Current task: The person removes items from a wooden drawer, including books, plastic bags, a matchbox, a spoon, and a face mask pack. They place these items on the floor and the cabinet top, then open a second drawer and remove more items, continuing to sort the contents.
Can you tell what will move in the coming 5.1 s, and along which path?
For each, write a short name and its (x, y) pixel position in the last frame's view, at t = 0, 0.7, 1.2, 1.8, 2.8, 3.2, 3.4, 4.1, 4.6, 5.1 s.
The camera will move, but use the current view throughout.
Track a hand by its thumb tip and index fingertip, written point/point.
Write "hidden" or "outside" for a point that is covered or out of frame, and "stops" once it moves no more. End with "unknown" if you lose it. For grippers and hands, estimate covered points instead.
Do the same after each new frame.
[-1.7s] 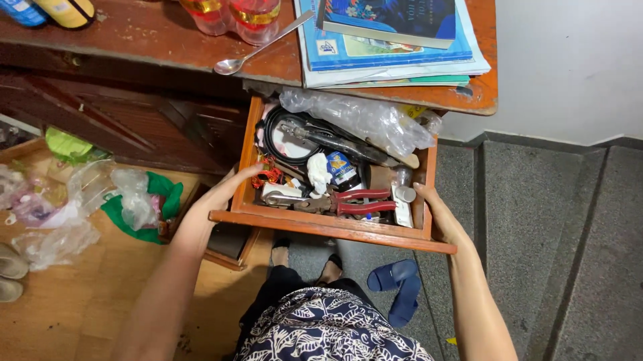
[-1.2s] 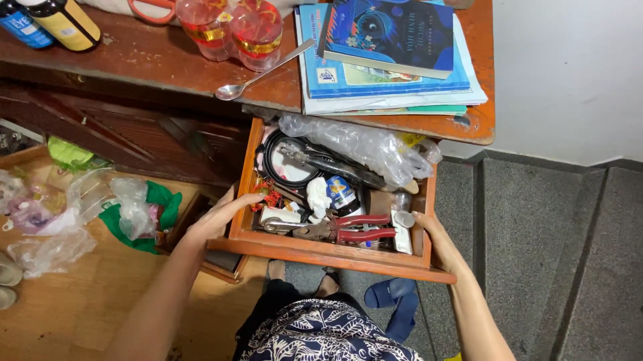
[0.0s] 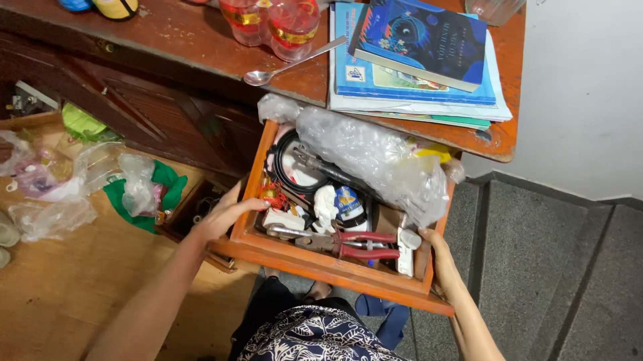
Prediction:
wooden drawer full of clutter: (347, 209) (214, 250) (146, 234) (66, 206) (63, 179) (20, 177) (2, 160) (34, 144) (118, 166) (162, 174)
left hand: (276, 206)/(256, 176) (127, 279)/(136, 243) (63, 259)/(78, 229) outside/(21, 204) (21, 157)/(52, 139) outside/(34, 135) outside/(16, 123) (12, 131)/(35, 116) (102, 155)/(113, 143) (142, 164)/(155, 154)
right hand: (421, 223)/(424, 225) (314, 259)/(310, 242) (239, 241)/(242, 235) (156, 211)/(168, 213) (103, 231)/(114, 227) (74, 242)/(70, 244) (43, 219)/(59, 219) (46, 201)/(60, 205) (126, 211)/(124, 212) (158, 207)/(167, 211)

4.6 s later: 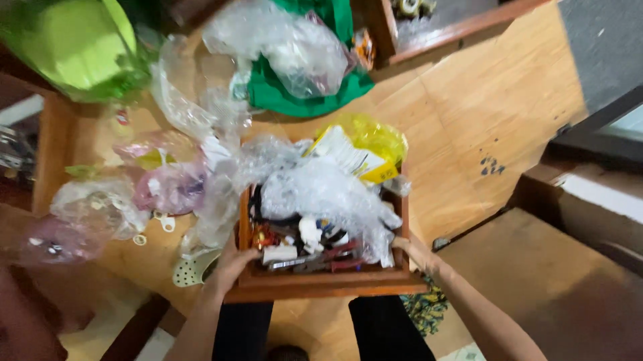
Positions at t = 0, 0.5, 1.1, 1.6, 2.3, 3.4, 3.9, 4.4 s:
wooden drawer full of clutter: (323, 223) (336, 165) (345, 148) (355, 120) stops
large clear plastic bag: (327, 199) (327, 199) (327, 199) (340, 172) (366, 233) hidden hidden (361, 190)
knife with wooden handle: hidden hidden hidden (366, 129) (362, 119) outside outside outside
dark metal pliers: hidden hidden hidden hidden (343, 127) (353, 112) (343, 106) (382, 98)
left hand: (282, 242)/(249, 216) (289, 191)/(275, 167) (286, 173)/(269, 144) (361, 151)/(330, 132) (382, 215)/(381, 204) (369, 126)/(379, 111) (354, 120)/(373, 109) (366, 103)/(375, 93)
right hand: (392, 242)/(387, 247) (383, 196)/(386, 187) (401, 176)/(396, 170) (341, 209)/(336, 197) (386, 141)/(387, 128) (498, 4)/outside outside outside

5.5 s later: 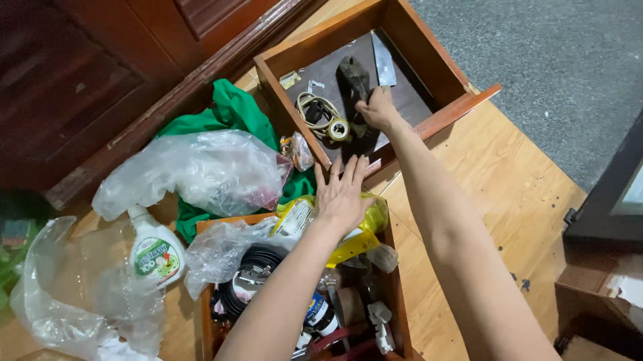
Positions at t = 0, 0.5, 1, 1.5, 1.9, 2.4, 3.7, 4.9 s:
dark metal pliers: (357, 88) (369, 72) (396, 89) stops
yellow face mask pack: (327, 233) (327, 233) (327, 233) (327, 233) (341, 235) (356, 235) (356, 248) (386, 152)
left hand: (372, 200)/(362, 157) (366, 201)/(356, 160) (372, 196)/(353, 168) (384, 196)/(370, 169) (327, 242)/(318, 222) (327, 251)/(315, 214) (314, 264)/(320, 281) (292, 215)/(263, 185)
right hand: (362, 102)/(371, 97) (367, 93)/(370, 85) (305, 159)/(292, 131) (309, 171)/(313, 166) (371, 240)/(363, 207) (397, 199)/(396, 191) (410, 220)/(391, 190) (450, 152)/(443, 151)

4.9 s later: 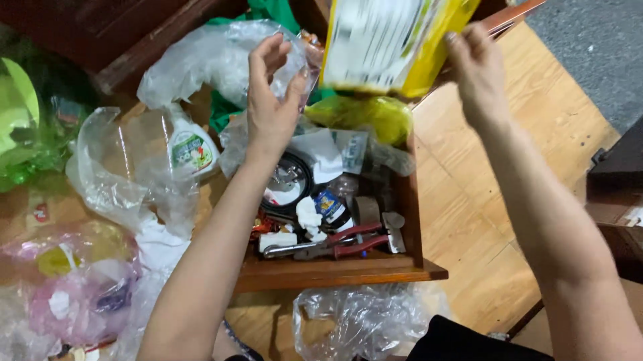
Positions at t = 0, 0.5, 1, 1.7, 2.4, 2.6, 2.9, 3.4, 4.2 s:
yellow face mask pack: (392, 40) (400, 46) (171, 118) (239, 155) (220, 160) (220, 160) (220, 160) (199, 150) (189, 159)
teal and white mask pack: (352, 150) (352, 150) (340, 139) (383, 121) (205, 80) (215, 112) (214, 112) (202, 103) (208, 135)
coiled black belt: (284, 183) (284, 183) (284, 183) (284, 183) (284, 183) (284, 183) (266, 157) (286, 175) (305, 123)
left hand: (302, 80)/(281, 38) (267, 148)/(259, 135) (153, 161)/(150, 145) (234, 168)/(200, 132) (153, 128)/(136, 114) (177, 147)/(141, 150) (178, 146)/(121, 151) (192, 142)/(165, 123) (262, 125)/(263, 118)
right hand: (449, 37)/(444, 41) (430, 51)/(419, 52) (342, 126)/(340, 110) (426, 91)/(426, 93) (367, 113)/(358, 106) (314, 151)/(309, 141) (290, 147)/(289, 126) (319, 146)/(322, 132) (351, 118)/(339, 116)

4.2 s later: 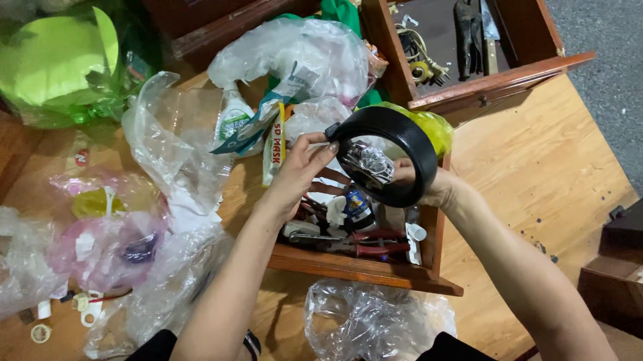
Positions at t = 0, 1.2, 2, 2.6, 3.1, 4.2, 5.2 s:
white paper sheet: hidden hidden (359, 168) (271, 137) (254, 200) stops
dark bottle with blue label and white cap: (359, 209) (359, 209) (359, 209) (359, 209) (371, 216) (396, 174) (472, 106)
crumpled clear plastic bag: (316, 118) (316, 118) (341, 112) (373, 132) stops
left hand: (328, 146)/(327, 140) outside (328, 138)/(340, 102) (264, 153)/(246, 119) (249, 162)/(221, 138) (384, 196)/(375, 163) (411, 111)/(432, 125)
right hand: (403, 161)/(391, 156) (357, 205)/(344, 201) (392, 180)/(394, 181) (381, 206)/(381, 194) (362, 225)/(372, 195) (409, 179)/(405, 142) (444, 139)/(469, 86)

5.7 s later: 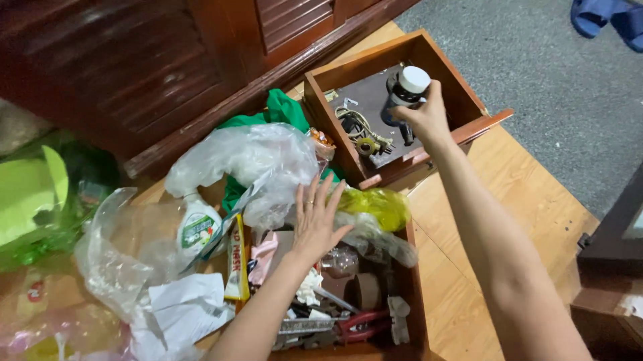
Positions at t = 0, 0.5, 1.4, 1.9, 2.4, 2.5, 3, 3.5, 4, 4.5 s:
dark bottle with blue label and white cap: (404, 97) (339, 90) (447, 210) (432, 210) stops
small clear glass: (340, 261) (340, 261) (340, 261) (351, 266) (304, 250) (306, 252) (327, 280) (318, 290) (327, 293) (353, 255)
small clear glass: hidden hidden hidden hidden hidden hidden (356, 265) (338, 277) (352, 288) (376, 251)
small clear plastic wrapper: (382, 239) (382, 239) (382, 239) (382, 239) (382, 239) (382, 239) (382, 239) (351, 253) (332, 227) (322, 248)
yellow plastic bag: (377, 206) (377, 206) (377, 206) (377, 206) (377, 206) (377, 206) (377, 206) (377, 206) (377, 206) (364, 204)
left hand: (350, 225)/(344, 184) (348, 250)/(339, 197) (343, 240)/(346, 203) (332, 275)/(331, 267) (314, 269)/(306, 263) (316, 270)/(307, 264) (354, 286)/(353, 290) (349, 299)/(347, 287) (354, 317)/(352, 298) (372, 279)/(368, 259)
right hand: (387, 110)/(417, 83) (335, 108)/(350, 80) (434, 213)/(478, 209) (450, 202)/(465, 180) (348, 258)/(349, 246) (344, 256)/(344, 248) (372, 297)/(380, 303) (385, 263)/(379, 246) (366, 234)/(357, 222) (376, 239)/(362, 229)

